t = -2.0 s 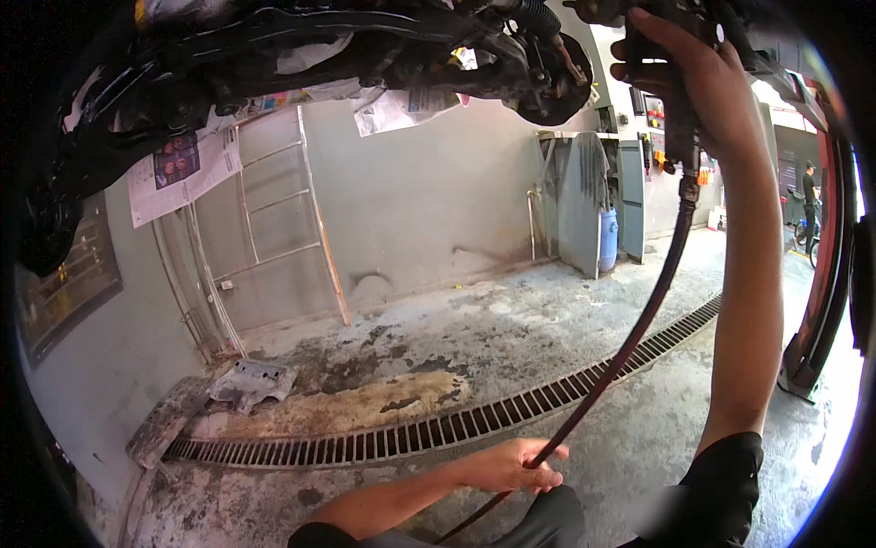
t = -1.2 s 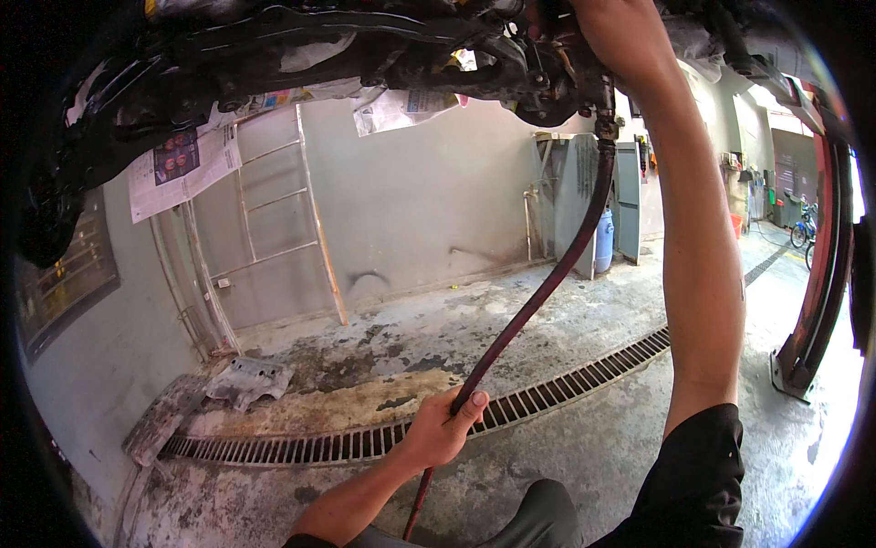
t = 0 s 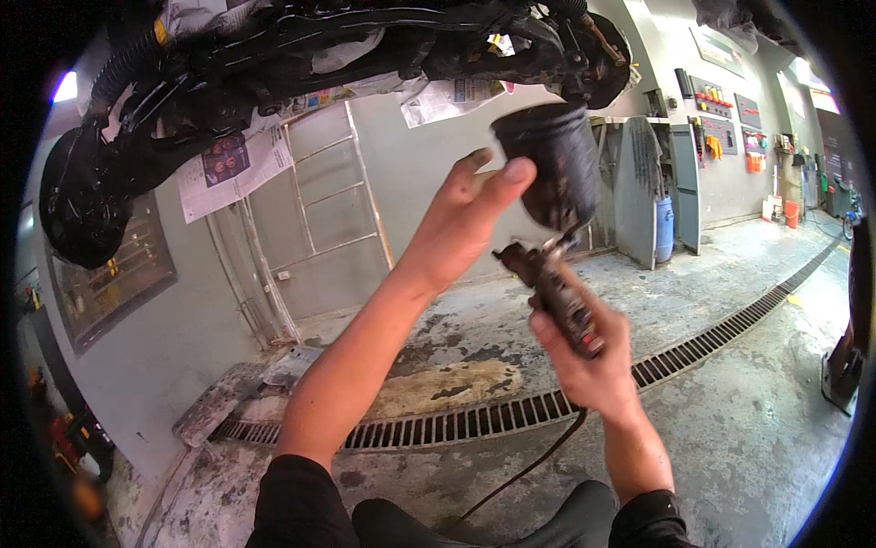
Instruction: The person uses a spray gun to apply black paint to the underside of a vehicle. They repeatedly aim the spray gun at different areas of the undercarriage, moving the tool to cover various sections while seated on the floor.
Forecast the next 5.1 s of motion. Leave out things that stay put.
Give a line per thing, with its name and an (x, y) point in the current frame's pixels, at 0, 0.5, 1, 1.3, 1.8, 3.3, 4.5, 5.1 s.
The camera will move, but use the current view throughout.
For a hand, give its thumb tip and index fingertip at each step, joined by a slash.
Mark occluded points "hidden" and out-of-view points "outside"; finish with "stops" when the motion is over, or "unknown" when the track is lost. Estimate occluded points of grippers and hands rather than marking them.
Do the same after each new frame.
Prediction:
paint spray gun with black cup: (547, 260) (513, 311) (516, 323) (544, 311) (658, 237) (631, 222) (579, 219) (600, 212)
red air hose: (531, 467) (478, 478) (480, 481) (500, 476) (557, 424) (532, 425) (506, 419) (498, 416)
left hand: (505, 172)/(503, 164) (560, 244)/(511, 208) (530, 207)/(525, 217) (538, 197)/(535, 211) (386, 387)/(377, 393) (380, 440)/(374, 454) stops
right hand: (536, 318)/(552, 258) (486, 372)/(512, 331) (493, 390)/(520, 345) (518, 374)/(553, 325) (635, 292)/(647, 252) (604, 265)/(621, 237) (556, 272)/(575, 240) (576, 260)/(575, 252)

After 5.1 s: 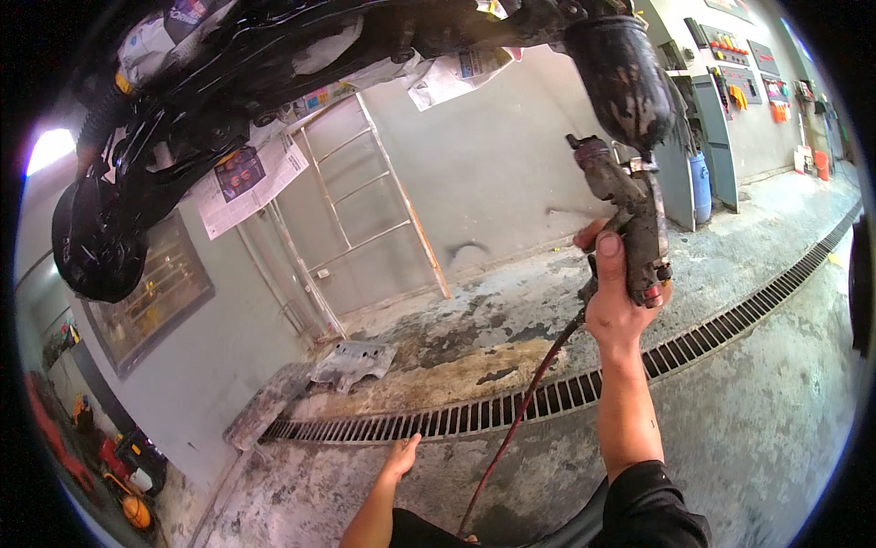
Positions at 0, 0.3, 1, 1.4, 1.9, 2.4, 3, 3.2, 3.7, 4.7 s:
paint spray gun with black cup: (619, 173) (595, 188) (501, 261) (549, 218) (442, 296) (453, 333) (401, 387) (380, 414) (334, 441) (304, 447)
red air hose: (515, 422) (502, 426) (464, 448) (449, 446) (418, 464) (404, 488) (412, 493) (412, 510) (393, 533) outside
left hand: (418, 433)/(413, 446) (418, 433)/(408, 443) (413, 436)/(404, 446) (410, 437)/(401, 449) (408, 439)/(396, 451) (384, 451)/(393, 466) (304, 484)/(317, 488) (264, 434)/(267, 422) (320, 374)/(299, 355) (304, 406)/(253, 376)
right hand: (597, 234)/(596, 223) (574, 254)/(573, 241) (488, 339)/(505, 280) (528, 286)/(542, 234) (437, 378)/(442, 328) (453, 404)/(450, 348) (415, 451)/(410, 394) (396, 481)/(389, 423) (372, 505)/(355, 451) (335, 495)/(322, 456)

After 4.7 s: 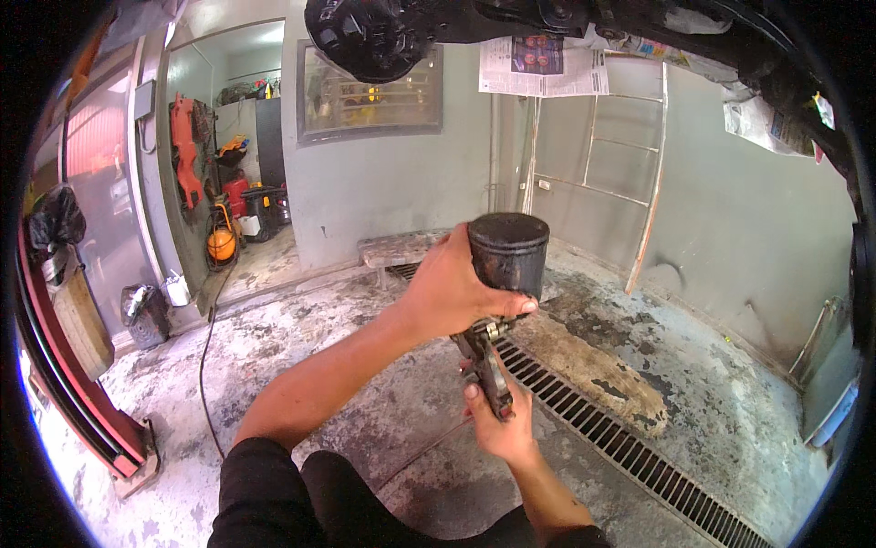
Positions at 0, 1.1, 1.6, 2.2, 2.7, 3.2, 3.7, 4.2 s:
paint spray gun with black cup: (485, 332) (517, 181) outside (494, 9) (465, 9) (468, 12) (454, 8) (467, 6)
red air hose: (418, 456) (495, 446) (482, 389) (476, 374) (483, 383) (458, 362) (464, 369) (468, 365)
left hand: (532, 307)/(491, 239) (430, 114)/(390, 116) (386, 350)/(368, 352) (365, 401)/(337, 399) (368, 401)/(341, 396) (362, 402)/(336, 398) (340, 410)/(314, 408) (336, 413)/(311, 411)
right hand: (464, 387)/(482, 347) (488, 210)/(497, 192) outside outside outside/(450, 7) outside outside/(441, 3) outside

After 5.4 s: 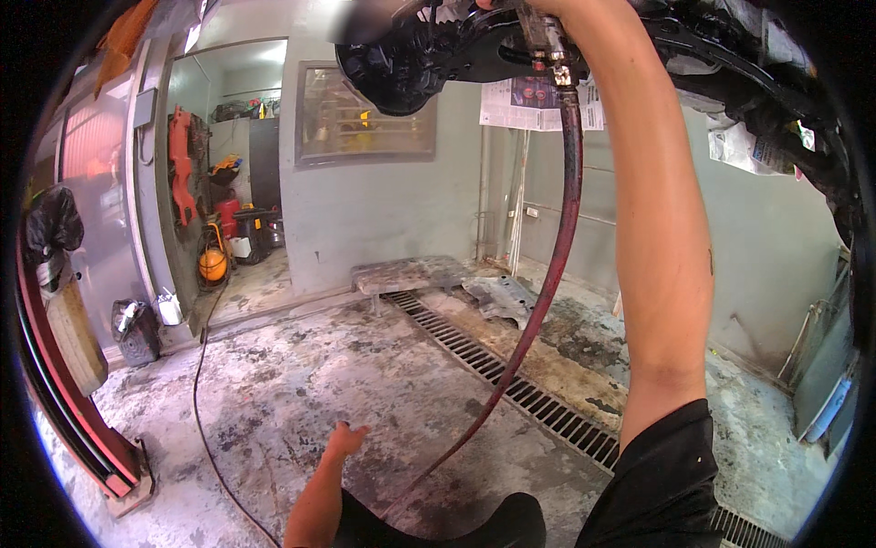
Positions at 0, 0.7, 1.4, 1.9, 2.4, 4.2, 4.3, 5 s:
paint spray gun with black cup: (537, 22) (504, 8) (492, 11) (505, 26) (489, 36) (555, 166) (555, 143) (426, 92)
red air hose: (523, 345) (493, 324) (481, 317) (518, 347) (516, 355) (514, 442) (508, 438) (453, 432)
left hand: (369, 427)/(341, 425) (368, 421)/(343, 421) (367, 423)/(342, 422) (369, 425)/(342, 422) (371, 424)/(344, 420) (336, 269)/(336, 262) (351, 356)/(345, 354) (385, 415)/(358, 408)
right hand: outside outside outside outside outside (515, 225)/(556, 179) (513, 192)/(558, 149) (402, 127)/(426, 104)

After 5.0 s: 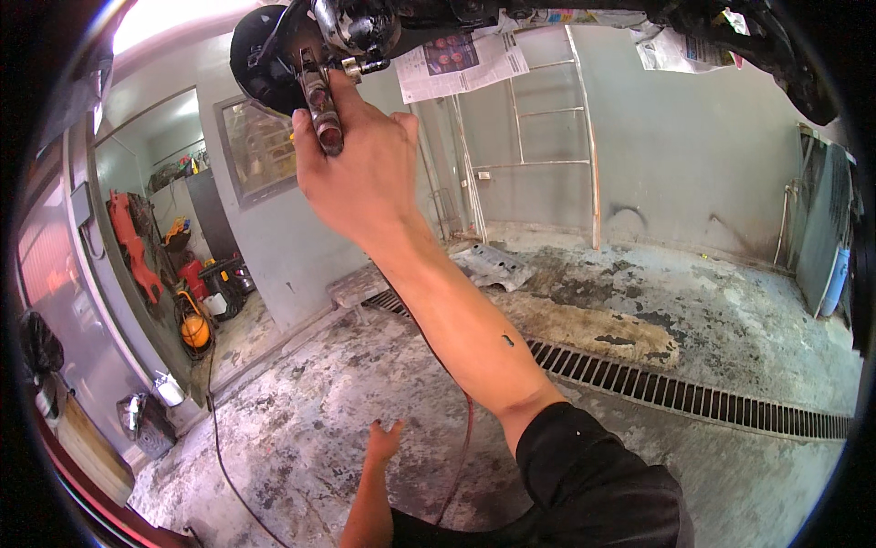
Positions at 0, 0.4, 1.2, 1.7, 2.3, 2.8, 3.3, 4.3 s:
paint spray gun with black cup: (323, 77) (321, 69) (319, 86) (351, 76) (424, 184) (472, 343) (496, 369) (580, 341)
red air hose: (468, 425) (464, 426) (466, 430) (463, 400) (497, 451) (530, 459) (533, 465) (561, 450)
left hand: (403, 421)/(375, 423) (402, 421)/(374, 422) (400, 423)/(371, 425) (392, 421)/(390, 430) (392, 426)/(391, 442) (370, 340)/(390, 333) (506, 322)/(485, 301) (605, 299)/(590, 279)
right hand: (308, 121)/(327, 89) (297, 119)/(333, 72) (303, 129)/(324, 92) (318, 126)/(363, 76) (408, 256)/(439, 190) (474, 407)/(490, 364) (491, 431)/(505, 386) (554, 394)/(574, 361)

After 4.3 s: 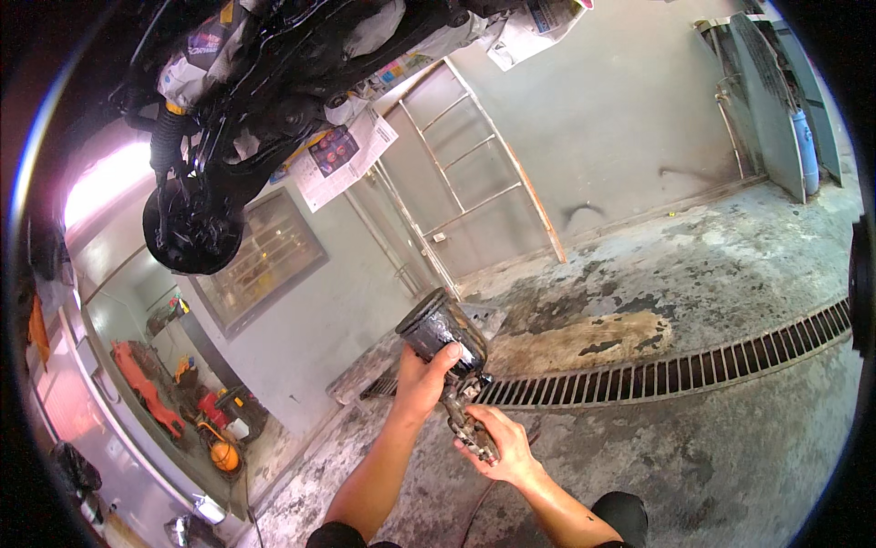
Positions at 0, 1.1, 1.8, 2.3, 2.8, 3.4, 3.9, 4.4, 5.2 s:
paint spray gun with black cup: (458, 390) (467, 375) (668, 245) (670, 238) (685, 251) (726, 173) (713, 195) (753, 153) hidden
red air hose: (482, 499) (461, 503) (581, 511) (587, 471) (633, 446) (724, 394) (736, 438) (780, 456) hidden
left hand: (455, 345)/(447, 327) (456, 336)/(468, 288) (591, 420)/(593, 363) (565, 213)/(599, 170) (734, 170)/(713, 143) (742, 107)/(708, 110) (725, 111)/(691, 110) (670, 11)/(664, 50) (612, 346)/(600, 349)
right hand: (460, 445)/(468, 409) (463, 437)/(471, 395) (643, 355)/(691, 265) (636, 356)/(691, 263) (662, 331)/(698, 272) (729, 239)/(727, 193) (712, 262)/(710, 206) (765, 223)/(759, 150) unknown

